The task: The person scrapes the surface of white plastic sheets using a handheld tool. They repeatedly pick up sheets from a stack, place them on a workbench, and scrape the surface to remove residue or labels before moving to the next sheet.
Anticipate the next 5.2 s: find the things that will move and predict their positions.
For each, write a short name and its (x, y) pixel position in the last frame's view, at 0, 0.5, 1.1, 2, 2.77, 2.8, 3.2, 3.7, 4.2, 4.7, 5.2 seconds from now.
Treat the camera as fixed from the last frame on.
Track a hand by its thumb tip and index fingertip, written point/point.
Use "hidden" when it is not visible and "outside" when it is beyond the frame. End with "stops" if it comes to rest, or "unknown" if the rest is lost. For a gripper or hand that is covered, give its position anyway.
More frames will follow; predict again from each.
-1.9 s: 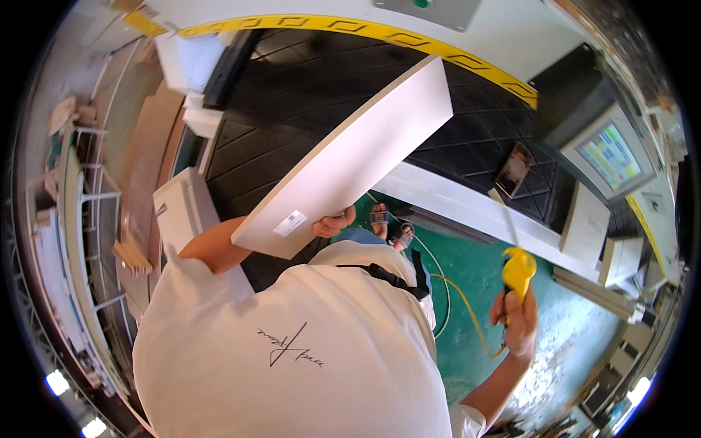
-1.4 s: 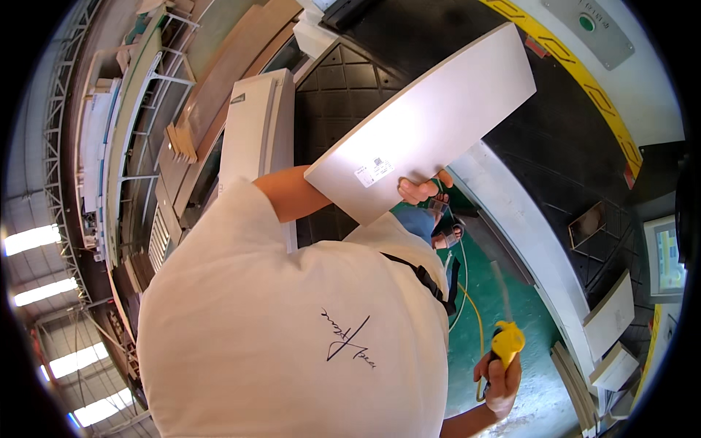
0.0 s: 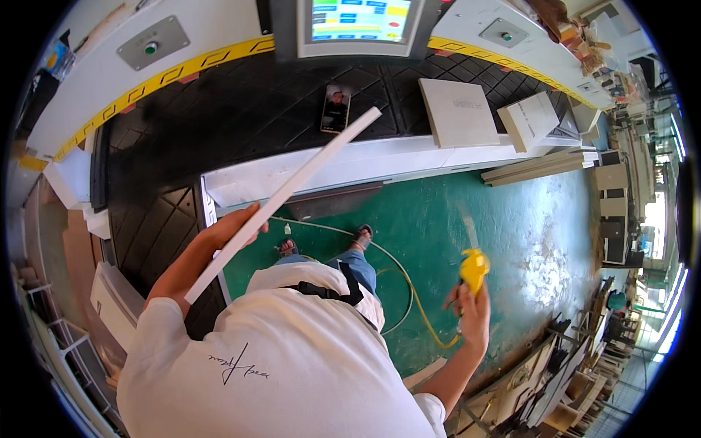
white panel with barcode sticker: (279, 199) (474, 147) (479, 138) (453, 106) (437, 105) stops
white panel with PE print and logo: (113, 307) (113, 307) (113, 307) (113, 307) (113, 307) (113, 307) (113, 307) (130, 338) (133, 314) (189, 218) (193, 197)
yellow air blow gun: (473, 270) (512, 266) (497, 258) (508, 245) (446, 226) (435, 229) (262, 246) (171, 301) (137, 303) (195, 212) (303, 245)
left hand: (259, 212)/(265, 226) (430, 157)/(448, 191) (457, 138)/(457, 160) (420, 117)/(411, 97) (243, 180)/(244, 178) (217, 194)/(219, 191) (134, 345)/(131, 353) (153, 304)/(126, 318) (143, 304)/(125, 308) (164, 199)/(171, 207) (182, 177)/(192, 189)
right hand: (474, 278)/(470, 271) (497, 285)/(493, 265) (484, 271)/(481, 254) (500, 255)/(489, 247) (446, 239)/(432, 236) (436, 238)/(423, 234) (279, 252)/(277, 248) (195, 309)/(190, 304) (153, 321)/(150, 319) (199, 235)/(197, 227) (306, 279)/(307, 275)

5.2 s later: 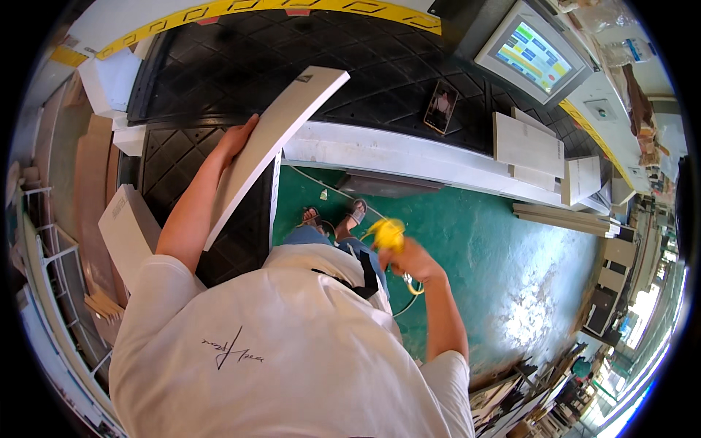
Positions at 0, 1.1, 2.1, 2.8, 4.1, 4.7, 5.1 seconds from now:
white panel with PE print and logo: (266, 142) (280, 123) (277, 123) (271, 127) (271, 114) (260, 134) (260, 133)
yellow air blow gun: (387, 234) (384, 215) (287, 185) (233, 242) stops
small metal scraper blade: hidden hidden hidden hidden outside (210, 130) (203, 127)
left hand: (255, 115)/(258, 131) (278, 92)/(269, 104) (177, 159)/(172, 155) (298, 154)/(290, 119) (289, 162)/(290, 135) (295, 153)/(294, 132) (299, 149)/(295, 128)
right hand: (373, 267)/(371, 262) (384, 213)/(391, 221) (296, 197)/(306, 188) (292, 210)/(289, 198) outside (201, 127)/(202, 124) (207, 130)/(207, 126)

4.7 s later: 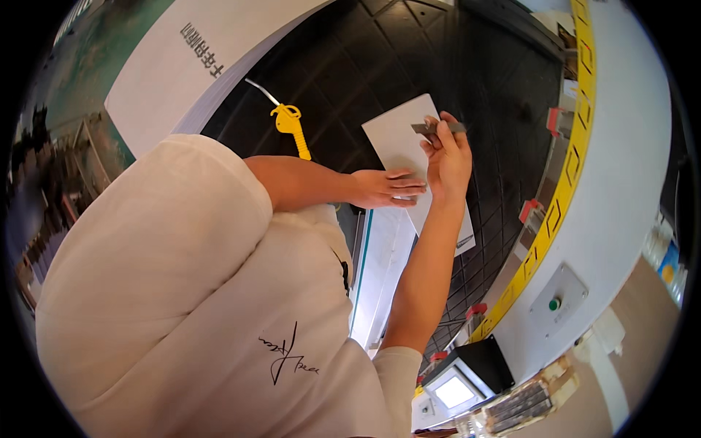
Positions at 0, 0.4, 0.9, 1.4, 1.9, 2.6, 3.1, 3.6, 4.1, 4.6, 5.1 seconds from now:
white panel with PE print and logo: (416, 170) (417, 166) (418, 171) (425, 175) (423, 173) (421, 172) (420, 172) (428, 175) (418, 174) (423, 169) (431, 205)
small metal scraper blade: (436, 128) (436, 97) (434, 100) hidden hidden (439, 85) (431, 91) (395, 102) (417, 92) (458, 174) (445, 228)
left hand: (390, 199)/(412, 200) (395, 204)/(416, 200) (399, 201)/(421, 197) (401, 194)/(424, 187) (401, 196)/(422, 189) (400, 195)/(421, 190) (402, 196)/(422, 192) (398, 202)/(415, 195) (397, 198)/(420, 191) (388, 193)/(415, 186) (429, 187)/(448, 183)
right hand: (445, 122)/(444, 113) (432, 103)/(436, 101) (431, 101)/(432, 95) (366, 139)/(363, 130) (361, 139)/(357, 129) (440, 94)/(441, 88) (433, 100)/(434, 94) (394, 118)/(392, 106) (417, 99)/(418, 96) (456, 175)/(459, 176) (444, 231)/(447, 231)

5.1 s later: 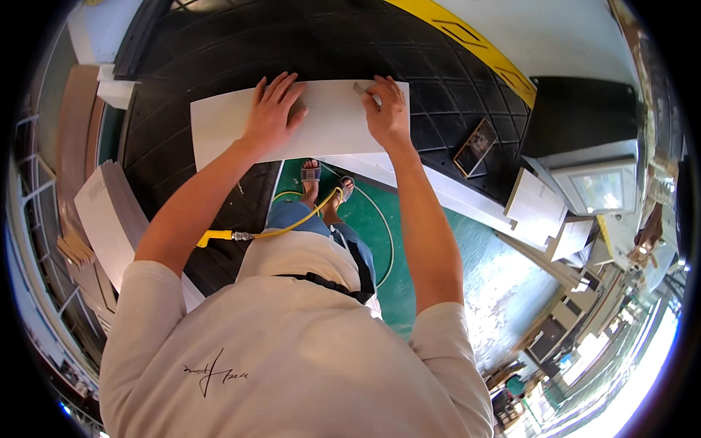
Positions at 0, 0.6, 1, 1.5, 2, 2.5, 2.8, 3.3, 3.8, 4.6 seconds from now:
small metal scraper blade: (365, 93) (396, 110) (388, 107) (399, 83) (411, 156) (404, 182) (405, 122) (410, 169) (412, 67) (362, 84)
right hand: (369, 95)/(372, 91) (404, 116)/(402, 114) (395, 112)/(392, 109) (412, 85)/(405, 80) (427, 156)/(416, 153) (417, 182)/(409, 180) (415, 125)/(410, 122) (418, 172)/(414, 168) (420, 73)/(418, 69) (367, 90)/(367, 86)

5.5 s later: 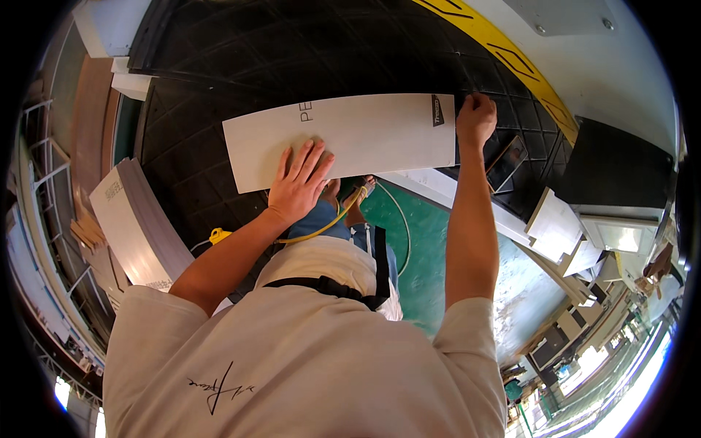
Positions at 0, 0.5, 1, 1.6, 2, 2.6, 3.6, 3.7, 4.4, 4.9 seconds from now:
small metal scraper blade: (469, 94) (454, 94) (456, 94) (467, 87) (347, 83) (314, 96) (345, 84) (347, 85) (337, 84) (331, 83)
left hand: (324, 180)/(331, 156) (323, 180)/(331, 156) (324, 180)/(331, 154) (335, 177)/(341, 153) (332, 179)/(340, 152) (334, 182)/(339, 159) (342, 179)/(346, 155) (342, 181)/(348, 158) (340, 178)/(345, 152) (335, 177)/(340, 154)
right hand: (469, 97)/(471, 95) (455, 94)/(458, 92) (453, 95)/(458, 91) (463, 92)/(466, 88) (351, 88)/(347, 88) (318, 102)/(314, 100) (326, 92)/(329, 91) (322, 94)/(326, 94) (206, 143)/(207, 142) (336, 92)/(339, 92)

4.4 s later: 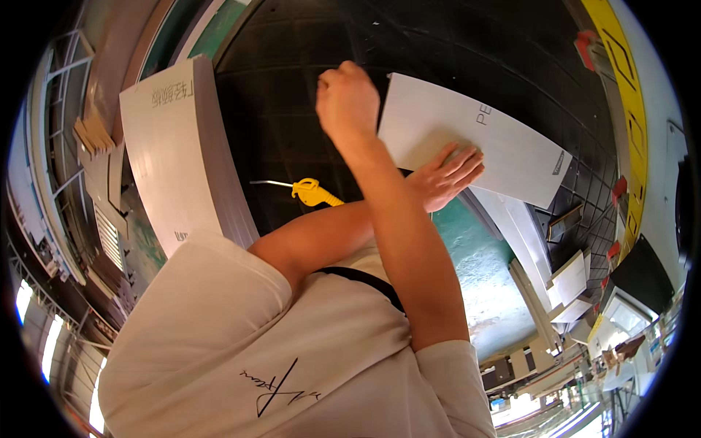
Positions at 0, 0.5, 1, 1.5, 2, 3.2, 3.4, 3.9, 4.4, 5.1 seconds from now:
white panel with PE print and logo: (479, 141) (476, 142) (487, 135) (514, 127) (502, 122) (503, 123) (504, 124) (508, 126) (504, 126) (501, 124)
small metal scraper blade: (501, 100) (493, 94) (558, 172) (512, 161) (523, 152) (578, 155) (575, 157) (580, 160) (516, 149) (505, 147)
left hand: (460, 183)/(480, 164) (452, 179)/(471, 162) (454, 166)/(474, 150) (485, 110)/(490, 93) (459, 79)/(447, 71) (451, 72)/(446, 66) (452, 73)/(447, 66) (461, 73)/(454, 67) stops
right hand: (334, 80)/(334, 80) (493, 105)/(496, 107) (554, 171)/(554, 170) (509, 167)/(511, 161) (522, 162)/(527, 153) (577, 164)/(579, 158) (570, 164)/(571, 162) (574, 165)/(576, 162) (514, 162)/(516, 161) (498, 159)/(498, 156)

